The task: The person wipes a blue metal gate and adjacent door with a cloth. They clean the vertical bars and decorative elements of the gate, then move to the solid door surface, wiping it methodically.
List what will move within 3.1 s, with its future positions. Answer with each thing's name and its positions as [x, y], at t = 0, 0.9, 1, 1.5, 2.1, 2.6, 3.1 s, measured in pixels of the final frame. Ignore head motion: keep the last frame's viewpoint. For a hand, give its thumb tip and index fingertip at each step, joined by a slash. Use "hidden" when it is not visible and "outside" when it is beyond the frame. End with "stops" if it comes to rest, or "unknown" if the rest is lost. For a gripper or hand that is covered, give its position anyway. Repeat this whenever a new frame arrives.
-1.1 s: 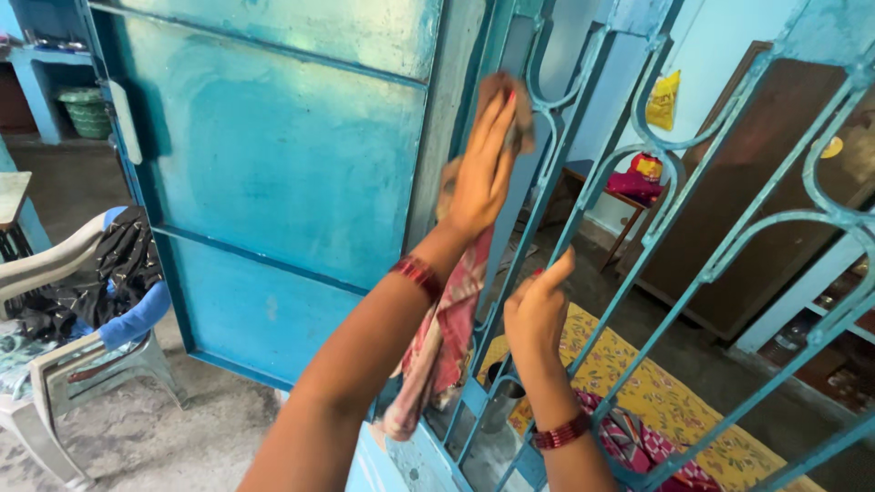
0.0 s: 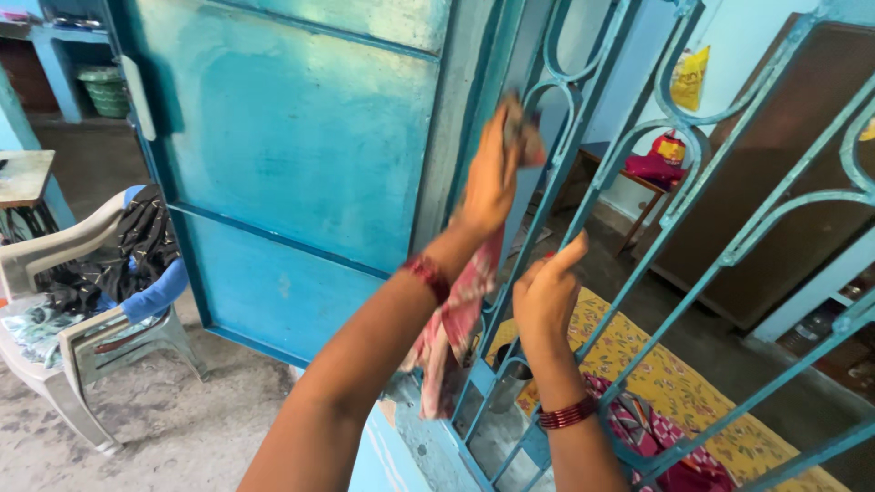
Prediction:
pink patterned cloth: [458, 301] [456, 322] [455, 339] [440, 371] [427, 352] [433, 376] [431, 391]
left hand: [511, 153]/[501, 114] [495, 198]/[490, 156] [487, 229]/[484, 186] [479, 321]/[483, 293] [466, 274]/[489, 255] [489, 344]/[489, 311] [486, 359]/[474, 326]
right hand: [538, 265]/[582, 229] [536, 257]/[578, 222] [535, 255]/[577, 221] stops

